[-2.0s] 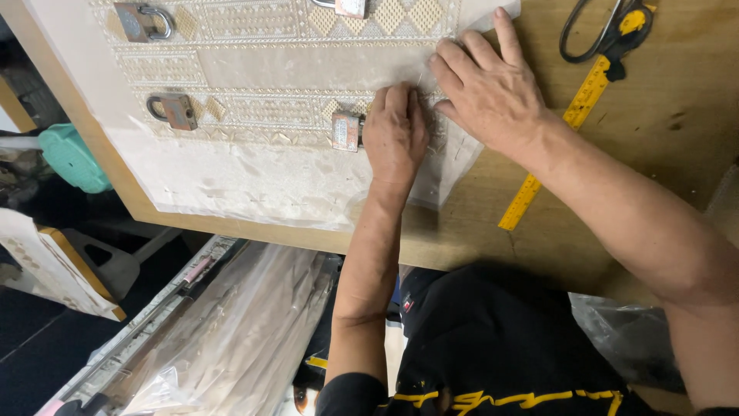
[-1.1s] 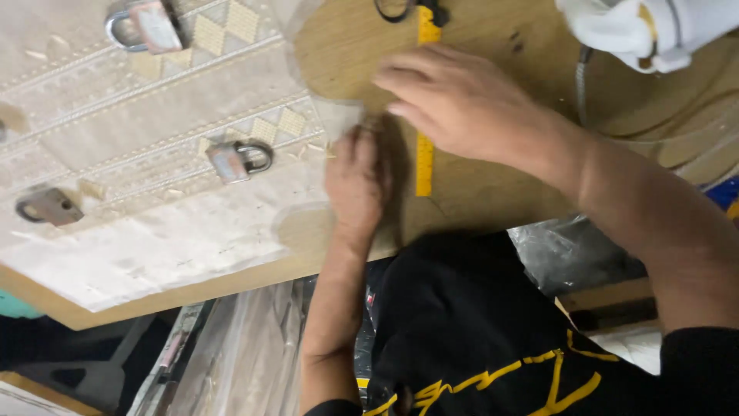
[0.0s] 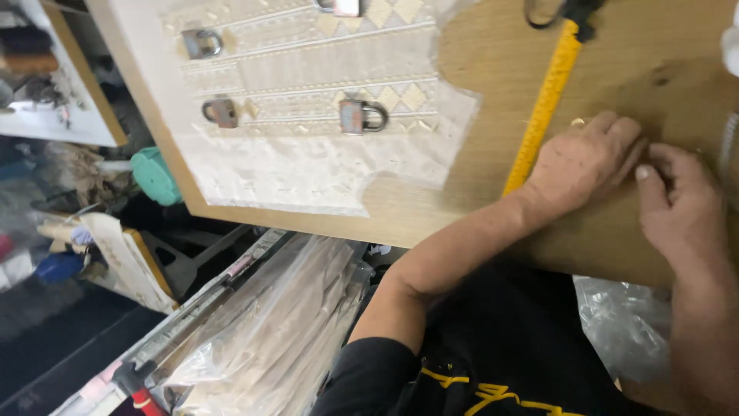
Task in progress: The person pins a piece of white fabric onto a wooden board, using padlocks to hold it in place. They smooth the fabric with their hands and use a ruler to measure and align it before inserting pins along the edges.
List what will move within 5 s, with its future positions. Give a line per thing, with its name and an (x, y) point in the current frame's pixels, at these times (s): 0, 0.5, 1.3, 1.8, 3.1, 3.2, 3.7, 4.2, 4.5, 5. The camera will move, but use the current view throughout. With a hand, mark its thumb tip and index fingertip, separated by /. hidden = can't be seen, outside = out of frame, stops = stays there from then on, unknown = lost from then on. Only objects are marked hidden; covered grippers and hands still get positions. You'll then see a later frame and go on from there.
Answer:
left hand: (642, 146)/(623, 145) (515, 131)/(512, 121) (408, 10)/(399, 22) (406, 14)/(406, 9) (600, 149)/(619, 143) (603, 150)/(616, 145) (608, 153)/(607, 153) (557, 144)/(544, 144) (533, 131)/(525, 127) (468, 123)/(477, 107)
right hand: (651, 170)/(649, 149) (530, 127)/(523, 124) (434, 58)/outside (432, 42)/outside (567, 209)/(577, 201) (577, 211)/(586, 205) (605, 203)/(604, 199) (570, 144)/(569, 138) (539, 144)/(539, 137) (486, 103)/(496, 100)

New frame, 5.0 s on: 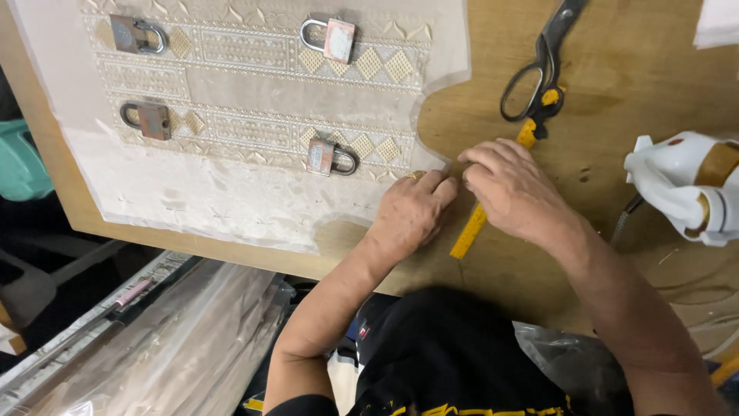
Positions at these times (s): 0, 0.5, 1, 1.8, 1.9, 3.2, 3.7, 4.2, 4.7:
left hand: (446, 197)/(455, 184) (427, 113)/(416, 124) (442, 68)/(436, 77) (445, 68)/(440, 77) (444, 62)/(442, 69) (557, 221)/(560, 223) (518, 193)/(513, 186) (427, 79)/(414, 84) outside/(421, 12)
right hand: (466, 185)/(475, 183) (476, 82)/(471, 63) (455, 50)/(453, 40) (457, 38)/(453, 33) (456, 37)/(454, 35) (577, 261)/(574, 252) (513, 203)/(506, 197) (469, 44)/(467, 31) outside

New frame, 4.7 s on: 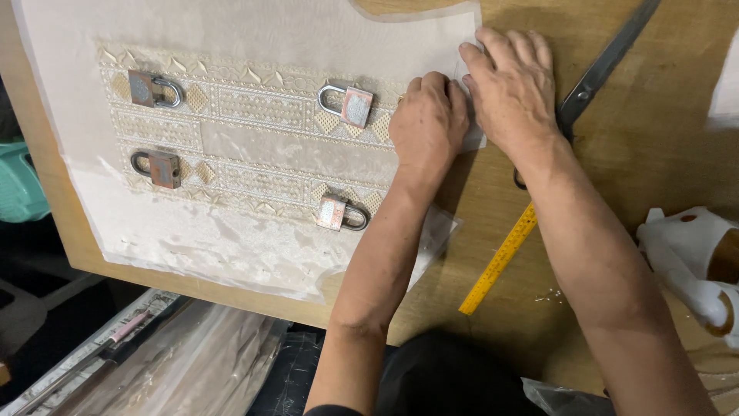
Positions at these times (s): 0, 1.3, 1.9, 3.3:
left hand: (456, 82)/(445, 94) (456, 130)/(450, 123) (481, 341)/(480, 333) (444, 332)/(450, 322)
right hand: (466, 76)/(464, 46) (482, 118)/(483, 96) (591, 324)/(616, 306) (557, 332)/(557, 331)

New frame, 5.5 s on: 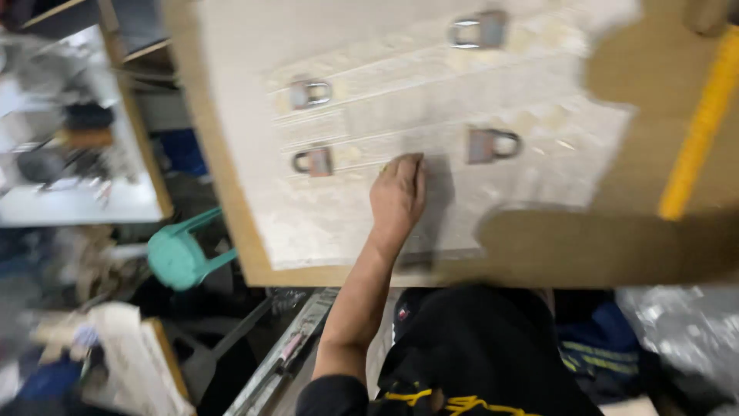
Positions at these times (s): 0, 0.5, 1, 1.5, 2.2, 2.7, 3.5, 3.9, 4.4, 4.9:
small bunch of straight pins: hidden outside outside (477, 129) hidden hidden hidden hidden hidden hidden
left hand: (422, 168)/(421, 157) (706, 212)/(729, 204) (729, 193)/outside (376, 103)/(376, 105) (302, 291)/(306, 281) (249, 267)/(244, 259) (178, 216)/(184, 217) (161, 177)/(168, 181) (148, 112)/(158, 117) outside

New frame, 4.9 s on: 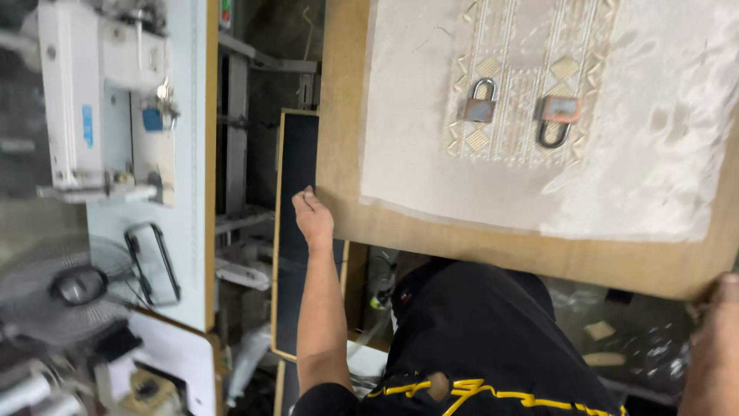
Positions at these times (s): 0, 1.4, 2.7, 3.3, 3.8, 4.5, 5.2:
left hand: (307, 196)/(309, 192) (397, 202)/(395, 200) outside outside outside outside outside
right hand: (714, 279)/(705, 282) (409, 218)/(418, 205) (387, 5)/(386, 9) outside outside outside outside

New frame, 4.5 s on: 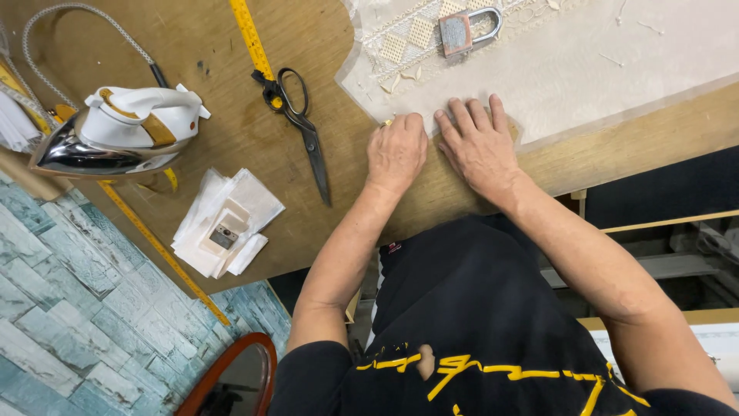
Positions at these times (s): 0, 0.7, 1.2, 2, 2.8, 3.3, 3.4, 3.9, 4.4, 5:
straight pin with white head: (431, 134) (438, 119) hidden hidden hidden hidden hidden hidden hidden hidden
straight pin with white head: (612, 60) (612, 60) (612, 60) hidden hidden (479, 107) (479, 106) hidden hidden hidden
left hand: (421, 127)/(417, 132) (429, 121)/(427, 121) (488, 101)/(493, 92) (556, 70)/(548, 69) (470, 141)/(462, 141) (474, 95)/(472, 94) (475, 95)/(471, 95) (472, 94)/(470, 94) (483, 92)/(484, 90) (637, 19)/(649, 16)
right hand: (441, 144)/(439, 113) (445, 131)/(446, 108) (458, 135)/(456, 123) (493, 152)/(492, 149) (489, 160)/(488, 157) (483, 126)/(499, 94) (483, 126)/(500, 94) (486, 124)/(501, 94) (487, 122)/(505, 92) (566, 127)/(579, 110)

